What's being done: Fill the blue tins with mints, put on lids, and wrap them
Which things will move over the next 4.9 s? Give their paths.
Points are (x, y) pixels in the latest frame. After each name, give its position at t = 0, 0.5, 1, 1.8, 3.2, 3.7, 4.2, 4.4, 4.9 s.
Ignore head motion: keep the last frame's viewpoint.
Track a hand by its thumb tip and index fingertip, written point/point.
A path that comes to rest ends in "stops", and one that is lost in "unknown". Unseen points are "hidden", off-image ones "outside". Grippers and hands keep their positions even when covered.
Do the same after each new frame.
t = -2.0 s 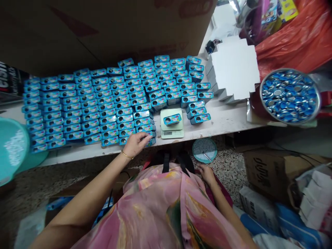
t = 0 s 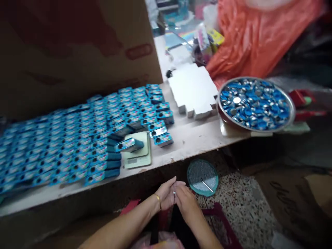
handful of white mints: hidden hidden hidden hidden hidden hidden (206, 182) (193, 185) (130, 201)
left hand: (175, 177)/(183, 184) (111, 175)/(117, 175) (87, 191)/(94, 189) (91, 195)/(97, 193) (155, 194)/(157, 196) unknown
right hand: (178, 194)/(172, 192) (114, 164)/(112, 163) (107, 153)/(107, 154) (131, 165)/(136, 160) unknown

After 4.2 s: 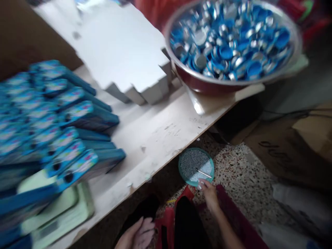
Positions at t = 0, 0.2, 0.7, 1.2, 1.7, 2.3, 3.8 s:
blue mint tin: (29, 204) (29, 204) (29, 204) (29, 204) (29, 204) (29, 204) (56, 147)
handful of white mints: (201, 183) (184, 204) outside outside outside hidden outside
left hand: (144, 215)/(150, 215) (151, 217)/(166, 225) outside outside outside unknown
right hand: (201, 181)/(198, 180) outside/(150, 244) unknown

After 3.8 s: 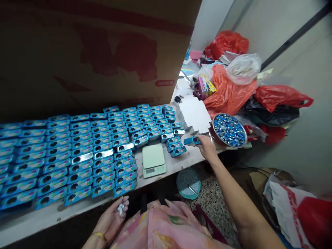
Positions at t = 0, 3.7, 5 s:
blue mint tin: (192, 141) (183, 134) (183, 134)
pale green digital scale: (154, 160) (197, 126) hidden
left hand: (126, 199)/(127, 196) (190, 139)/(184, 136) unknown
right hand: (196, 145)/(193, 137) (215, 129)/(210, 127) (233, 145)/(233, 142)

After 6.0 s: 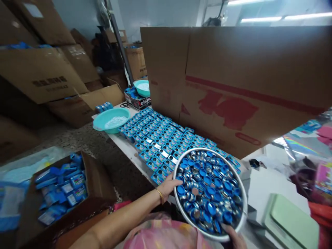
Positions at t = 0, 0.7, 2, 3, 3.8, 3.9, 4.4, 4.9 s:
metal bowl of blue lids: (210, 194) (167, 145) (170, 143) stops
handful of blue metal lids: hidden hidden (178, 157) (210, 178) (212, 180) (215, 183) (208, 177) (207, 177)
left hand: (183, 183)/(183, 171) (153, 140)/(154, 138) (181, 149)/(184, 152) (213, 170)/(215, 173) (216, 171)/(215, 174) (217, 174)/(217, 177) (212, 170)/(212, 173) (209, 169)/(210, 172)

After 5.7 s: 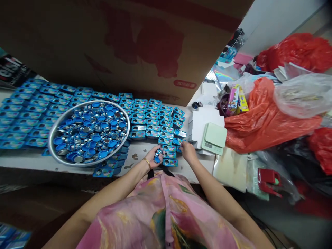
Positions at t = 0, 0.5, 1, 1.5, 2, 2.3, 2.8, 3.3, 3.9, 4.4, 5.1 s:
handful of blue metal lids: (159, 156) (153, 153) (156, 160) (145, 160) (148, 160) (143, 167) (139, 167) (140, 170) (145, 166) (148, 170) (149, 170)
left hand: (161, 147)/(161, 149) (155, 144)/(155, 147) (159, 151)/(158, 155) (146, 151)/(147, 153) (148, 150)/(149, 152) (144, 157)/(145, 159) (139, 157)/(140, 160) (143, 165)/(143, 164) (148, 167)/(150, 159) (149, 177)/(154, 167) (150, 174)/(153, 166)
right hand: (180, 147)/(180, 145) (178, 147)/(179, 142) (156, 164)/(153, 165) (167, 148)/(167, 145) (164, 147)/(164, 142) unknown

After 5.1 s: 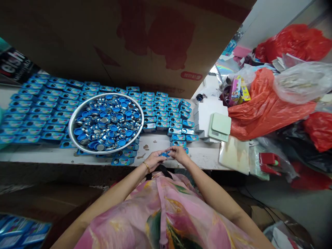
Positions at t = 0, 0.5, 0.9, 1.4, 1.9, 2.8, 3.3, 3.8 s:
handful of blue metal lids: (164, 155) (160, 150) (160, 148) (156, 143) (158, 141) (162, 132) (159, 134) (158, 131)
left hand: (167, 158)/(168, 152) (162, 152)/(163, 145) (163, 150)/(163, 140) (157, 141)/(159, 137) (160, 139)/(163, 132) (163, 131)/(164, 127) (162, 132)/(165, 125) (161, 127)/(163, 123)

